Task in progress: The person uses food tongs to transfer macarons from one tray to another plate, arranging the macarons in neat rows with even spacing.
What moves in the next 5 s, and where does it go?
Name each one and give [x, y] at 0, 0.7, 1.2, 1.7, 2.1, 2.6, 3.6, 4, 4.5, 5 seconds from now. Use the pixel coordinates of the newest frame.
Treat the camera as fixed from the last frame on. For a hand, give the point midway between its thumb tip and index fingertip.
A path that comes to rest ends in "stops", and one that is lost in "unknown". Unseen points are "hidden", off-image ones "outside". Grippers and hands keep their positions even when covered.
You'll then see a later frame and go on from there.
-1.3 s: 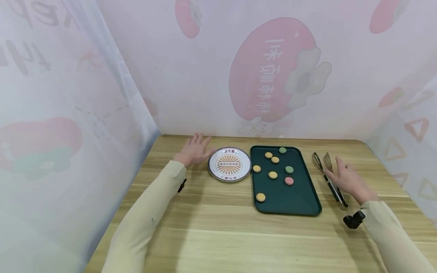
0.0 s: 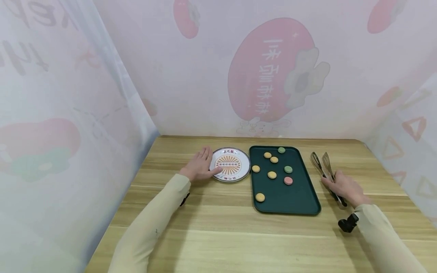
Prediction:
metal food tongs: [328, 174] [331, 171] [328, 169] [322, 167] [317, 165] [308, 162] [290, 160] [286, 160] stops
right hand: [321, 181] [328, 178] [324, 175] [318, 173] [313, 172] [306, 169] [288, 168] [284, 167] stops

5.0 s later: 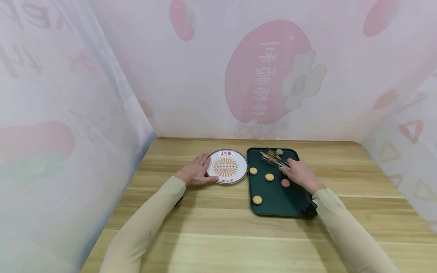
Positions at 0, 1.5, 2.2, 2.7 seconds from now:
metal food tongs: [279, 162] [276, 162] [271, 159] [262, 158]
yellow macaron: [264, 156] [262, 156] [257, 154] [249, 153]
right hand: [278, 169] [275, 168] [270, 166] [261, 163]

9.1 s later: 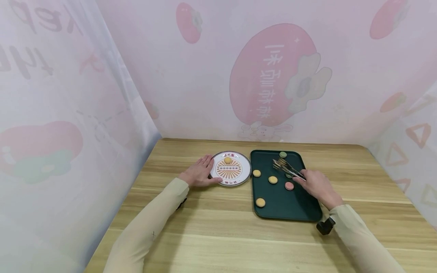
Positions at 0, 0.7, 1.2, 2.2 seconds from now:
metal food tongs: [292, 171] [288, 168] [281, 165] [259, 163]
yellow macaron: [278, 164] [274, 161] [267, 158] [246, 158]
right hand: [292, 179] [288, 177] [281, 174] [259, 171]

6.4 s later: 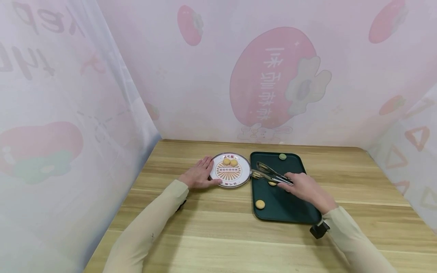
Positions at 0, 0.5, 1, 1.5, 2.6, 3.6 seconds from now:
metal food tongs: [274, 176] [275, 177] [275, 177] [274, 176] [274, 173] [258, 168]
yellow macaron: [256, 174] [256, 174] [256, 174] [258, 173] [260, 168] [244, 163]
right hand: [275, 181] [277, 182] [277, 180] [275, 180] [277, 181] [261, 176]

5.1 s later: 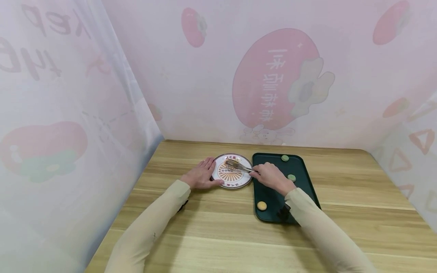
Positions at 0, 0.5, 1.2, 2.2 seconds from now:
metal food tongs: [244, 168] [241, 168] [245, 164] [267, 169]
right hand: [244, 173] [243, 173] [247, 171] [269, 177]

